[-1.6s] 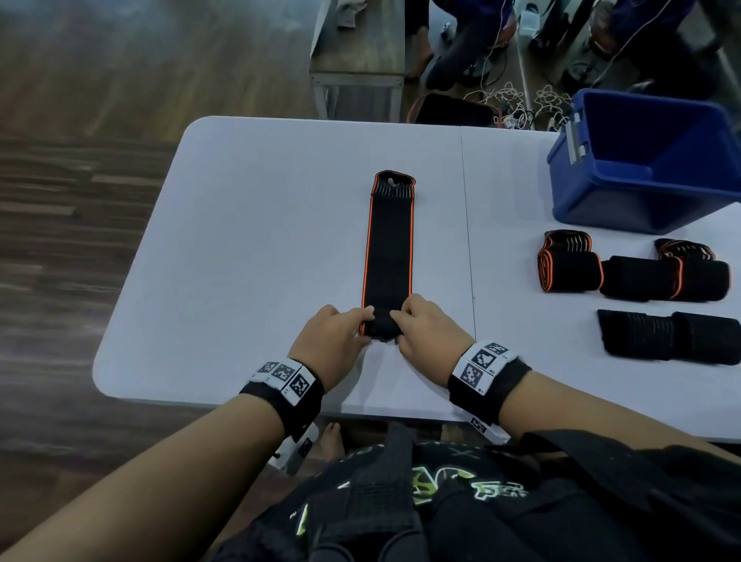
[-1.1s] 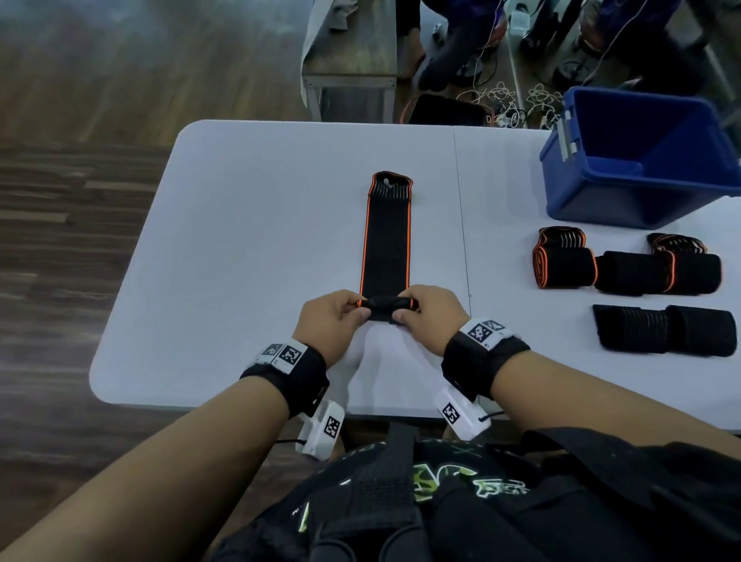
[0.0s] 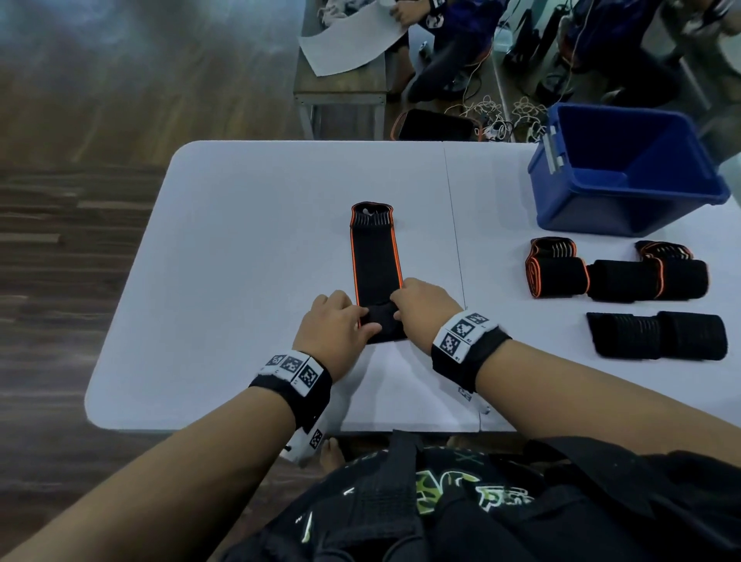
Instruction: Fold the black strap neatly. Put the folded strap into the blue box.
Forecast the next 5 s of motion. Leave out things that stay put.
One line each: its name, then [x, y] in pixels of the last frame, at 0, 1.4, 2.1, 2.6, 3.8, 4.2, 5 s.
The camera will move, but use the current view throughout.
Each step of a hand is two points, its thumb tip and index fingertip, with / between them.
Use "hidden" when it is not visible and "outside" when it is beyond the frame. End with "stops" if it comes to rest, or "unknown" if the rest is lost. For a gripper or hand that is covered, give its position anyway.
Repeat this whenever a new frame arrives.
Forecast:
black strap with orange edges: [376, 272] [378, 272] [380, 283] [425, 307] [556, 345] stops
left hand: [376, 325]/[363, 312] [365, 299]/[361, 284] [354, 284]/[351, 296] [399, 308]/[398, 295] [577, 240]/[564, 232] [594, 176]/[584, 164] [603, 183]/[582, 167]
right hand: [403, 310]/[404, 311] [386, 310]/[397, 280] [396, 276]/[410, 303] [444, 306]/[452, 314] outside [736, 339]/[706, 309] [701, 353]/[695, 320]

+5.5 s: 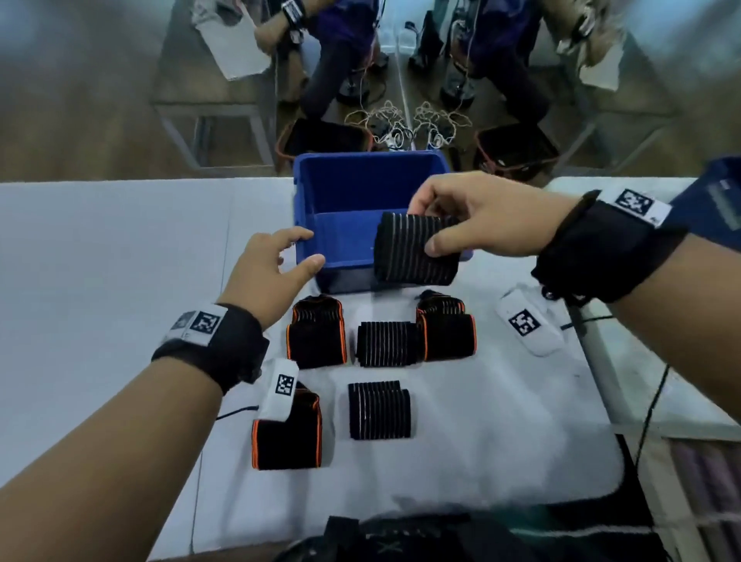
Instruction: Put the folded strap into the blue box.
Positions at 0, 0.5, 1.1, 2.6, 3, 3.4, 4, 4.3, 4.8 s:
black strap with grey stripes: [416, 249] [353, 250] [342, 259] [334, 253] stops
black strap with grey stripes: [388, 344] [388, 344] [388, 344] [381, 281] [347, 204] [342, 227] [337, 226] stops
right hand: [424, 252]/[414, 224] [359, 241]/[354, 235] [340, 251]/[349, 236] [395, 298]/[377, 269] [357, 211]/[351, 193] [345, 219]/[348, 216] [341, 209]/[332, 183] [370, 362]/[351, 331] [383, 430]/[363, 385]

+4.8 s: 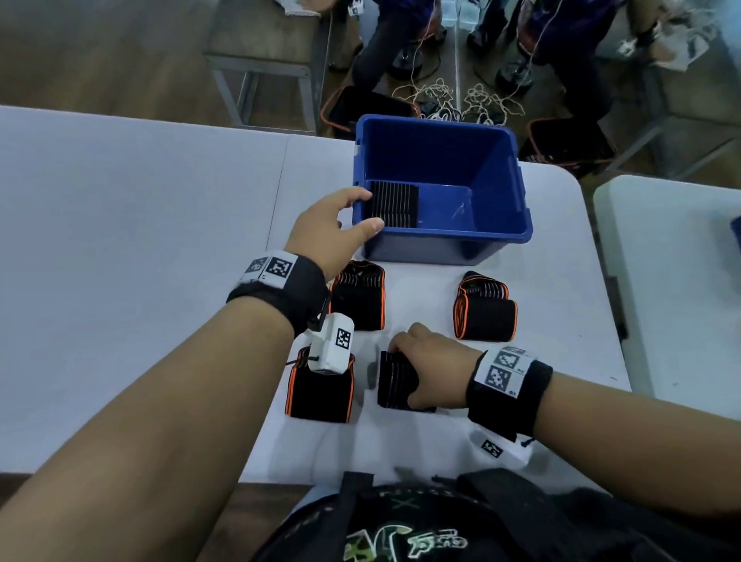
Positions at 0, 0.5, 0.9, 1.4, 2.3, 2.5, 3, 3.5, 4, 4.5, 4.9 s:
black strap with grey stripes: [401, 381] [401, 379] [419, 280] [401, 199] [386, 206] [398, 204] stops
black strap with orange edges: [484, 312] [484, 312] [484, 312] [484, 312] [484, 312] [484, 312] [481, 311] [476, 310] [467, 325] [484, 197] [452, 228]
left hand: [376, 217]/[369, 193] [379, 214]/[371, 190] [379, 214]/[373, 189] [376, 227]/[368, 203] [369, 215]/[349, 185] [362, 201]/[351, 172] [359, 201]/[354, 172] [361, 202]/[356, 172] [362, 203]/[357, 172] [362, 201]/[356, 172] [357, 198]/[353, 169]
right hand: [414, 401]/[398, 355] [416, 395]/[403, 366] [419, 307]/[419, 269] [406, 202]/[394, 193] [384, 205]/[404, 187] [403, 174]/[414, 150] [492, 335]/[478, 291] [482, 344]/[479, 293] [474, 351]/[475, 315] [479, 205]/[483, 187] [460, 230]/[453, 218]

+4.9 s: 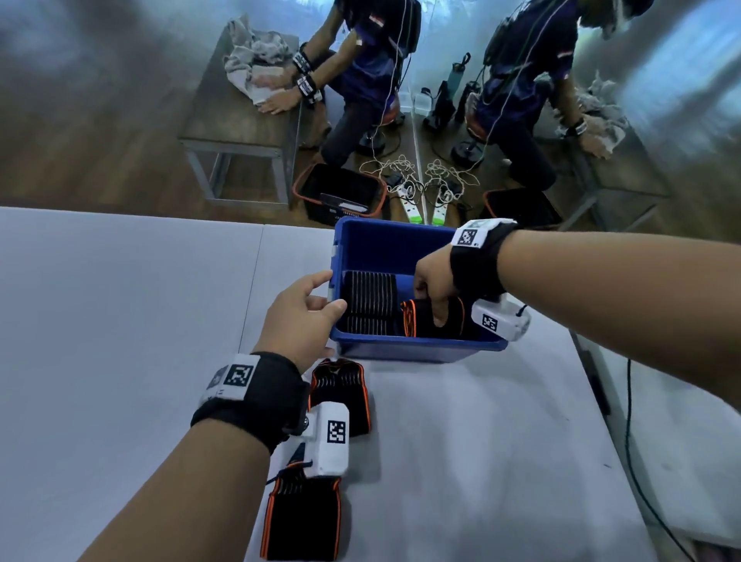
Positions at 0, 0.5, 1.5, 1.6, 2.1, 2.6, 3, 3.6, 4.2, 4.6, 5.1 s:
black strap with orange edges: [343, 394] [343, 394] [343, 394] [343, 394] [339, 405] [434, 448] [418, 439] [452, 389] [434, 290] [424, 295] [430, 293]
left hand: [337, 300]/[332, 271] [339, 299]/[330, 269] [359, 301]/[347, 286] [358, 296]/[346, 281] [362, 301]/[349, 274] [361, 299]/[349, 274] [362, 300]/[349, 275] [363, 301]/[350, 275] [361, 300]/[353, 277] stops
right hand: [441, 323]/[432, 309] [428, 336]/[419, 318] [384, 446]/[365, 390] [367, 444]/[353, 383] [347, 441]/[337, 384] [447, 488]/[441, 416] [429, 472]/[420, 412] [464, 422]/[452, 365] [438, 295]/[441, 273] [429, 291]/[432, 280] [426, 293]/[435, 271]

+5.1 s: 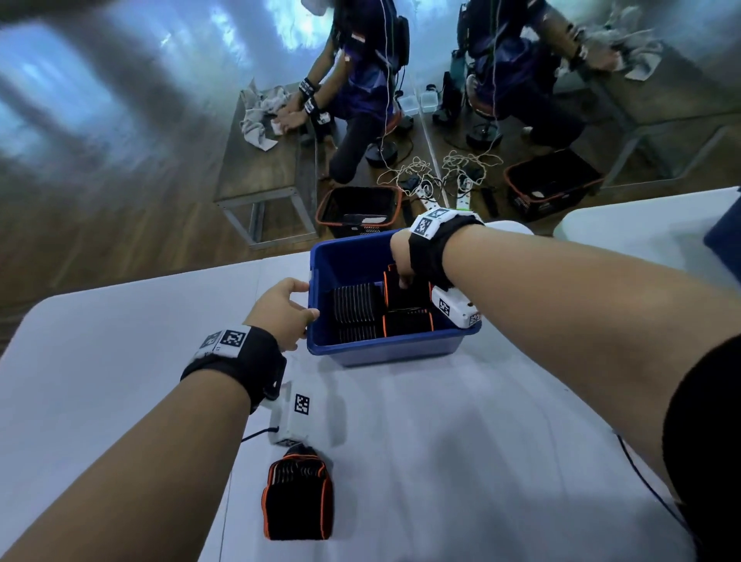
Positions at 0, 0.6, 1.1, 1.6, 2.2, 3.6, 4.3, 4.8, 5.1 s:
black strap with orange edges: [298, 498] [298, 498] [298, 503] [340, 492] [444, 474] [411, 345] [402, 327] [406, 334] [406, 331]
black strap with orange edges: [405, 289] [386, 310] stops
blue plastic box: [390, 299] [390, 299] [390, 299] [370, 309] [365, 333] [365, 346] [351, 349] stops
left hand: [314, 309]/[311, 289] [318, 310]/[309, 291] [317, 310]/[306, 293] [315, 311]/[302, 297] [309, 337]/[297, 312] [306, 314]/[308, 286] stops
right hand: [392, 290]/[403, 267] [383, 336]/[391, 307] [298, 518]/[302, 459] [330, 516]/[343, 460] [447, 493]/[452, 434] [404, 367]/[397, 324] [397, 342]/[387, 307] [401, 336]/[391, 308] [397, 338]/[398, 314]

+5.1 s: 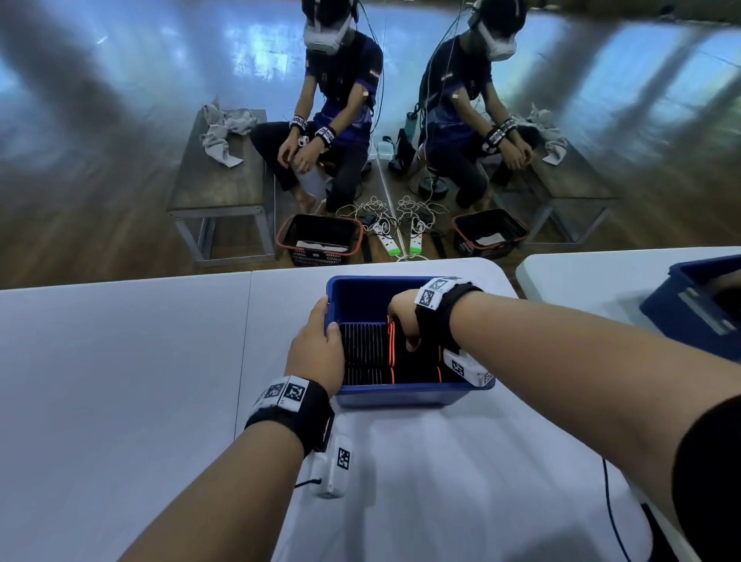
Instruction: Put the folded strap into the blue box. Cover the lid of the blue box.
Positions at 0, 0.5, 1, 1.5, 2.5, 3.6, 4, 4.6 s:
right hand: [409, 350]/[406, 329] [443, 315]/[446, 290] [492, 377]/[481, 352] unknown

